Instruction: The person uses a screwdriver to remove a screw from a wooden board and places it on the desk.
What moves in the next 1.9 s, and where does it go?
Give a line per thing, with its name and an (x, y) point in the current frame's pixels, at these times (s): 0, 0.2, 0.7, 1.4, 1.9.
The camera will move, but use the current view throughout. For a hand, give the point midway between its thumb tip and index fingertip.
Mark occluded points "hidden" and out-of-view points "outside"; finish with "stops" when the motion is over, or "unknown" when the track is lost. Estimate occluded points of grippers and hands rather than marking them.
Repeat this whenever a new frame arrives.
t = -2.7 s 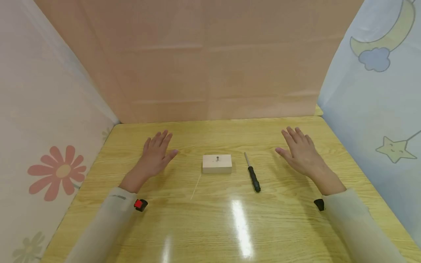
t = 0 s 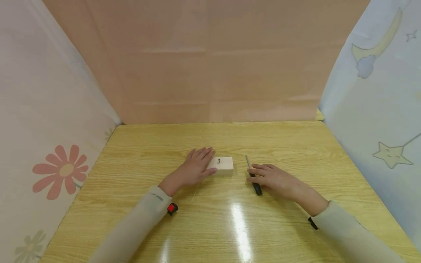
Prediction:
black-handled screwdriver: (254, 179) (254, 179) (253, 177) (258, 156) (258, 142)
right hand: (259, 186) (257, 189) (257, 191) (260, 158) (263, 137)

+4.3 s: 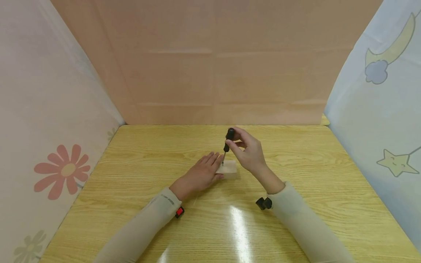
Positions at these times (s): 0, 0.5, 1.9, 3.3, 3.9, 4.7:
right hand: (231, 136) (228, 137) (223, 140) (222, 139) stops

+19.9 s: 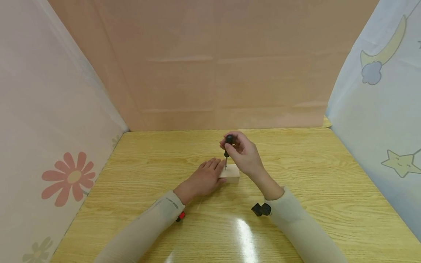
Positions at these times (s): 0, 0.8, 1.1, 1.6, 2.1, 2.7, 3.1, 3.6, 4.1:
black-handled screwdriver: (228, 148) (227, 150) (227, 150) (228, 149) (225, 148) (227, 147) (233, 145) (241, 146) (246, 149)
right hand: (228, 142) (224, 144) (223, 143) (226, 143) (223, 139) (226, 137) (231, 136) (240, 135) (247, 136)

